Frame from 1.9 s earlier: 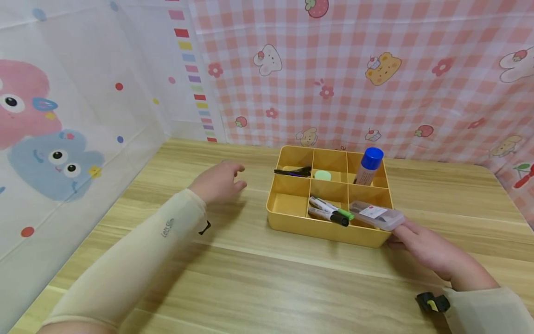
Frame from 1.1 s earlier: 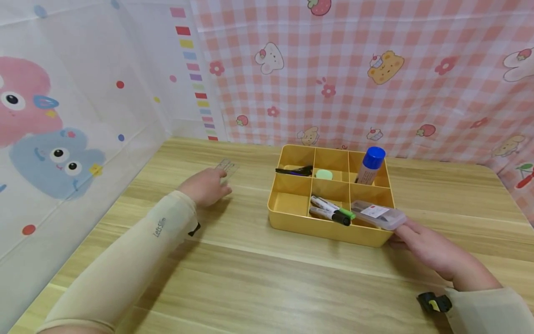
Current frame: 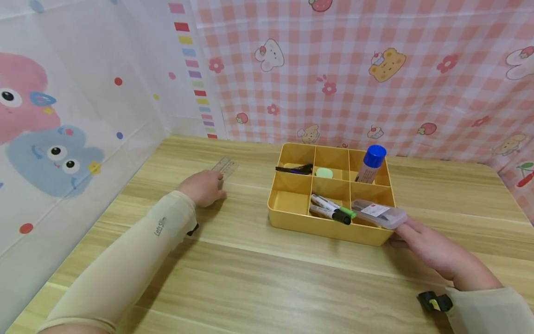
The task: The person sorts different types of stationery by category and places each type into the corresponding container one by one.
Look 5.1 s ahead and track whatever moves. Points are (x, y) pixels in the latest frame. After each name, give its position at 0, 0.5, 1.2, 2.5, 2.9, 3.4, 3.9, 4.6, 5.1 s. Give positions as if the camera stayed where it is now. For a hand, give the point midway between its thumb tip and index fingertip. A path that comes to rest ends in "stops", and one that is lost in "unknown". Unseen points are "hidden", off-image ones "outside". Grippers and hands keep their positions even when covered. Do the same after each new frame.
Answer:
clear plastic ruler: (220, 169) (220, 169) (220, 169) (216, 173) (215, 173) (215, 172) (214, 159) (239, 153) (260, 160)
left hand: (226, 184) (225, 185) (223, 186) (213, 188) (211, 185) (209, 183) (207, 168) (230, 162) (244, 165)

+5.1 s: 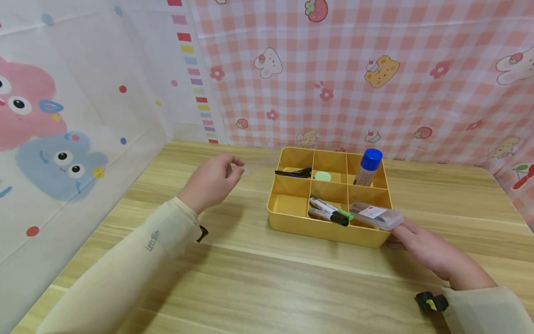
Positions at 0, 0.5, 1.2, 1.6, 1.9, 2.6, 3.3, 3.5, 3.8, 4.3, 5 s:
clear plastic ruler: (259, 163) (271, 183) (275, 189) (280, 190) (281, 193) (283, 200) stops
left hand: (244, 169) (254, 182) (259, 187) (264, 187) (266, 190) (270, 194) (270, 195) (271, 195) (272, 194) (272, 195) (257, 167)

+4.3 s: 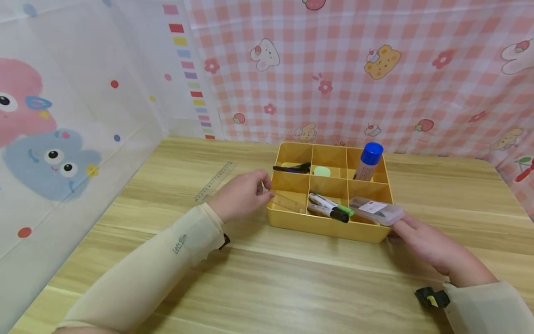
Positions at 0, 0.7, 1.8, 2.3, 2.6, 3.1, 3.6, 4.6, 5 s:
clear plastic ruler: (214, 181) hidden (217, 179) (214, 164) (225, 137) (254, 156) (275, 179) (285, 190) (288, 191)
left hand: (270, 192) (254, 163) (203, 197) (199, 171) (206, 154) (232, 162) (247, 178) (260, 192) (261, 194)

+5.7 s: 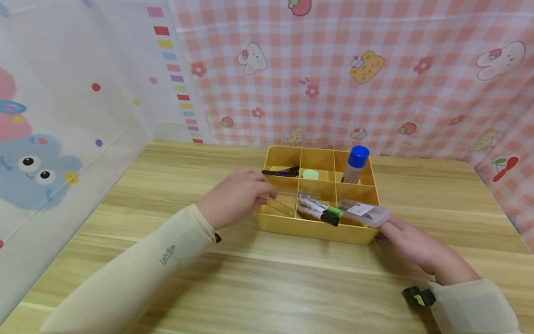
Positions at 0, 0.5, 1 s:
clear plastic ruler: (294, 198) (278, 192) (268, 200)
left hand: (270, 200) (258, 194) (244, 197)

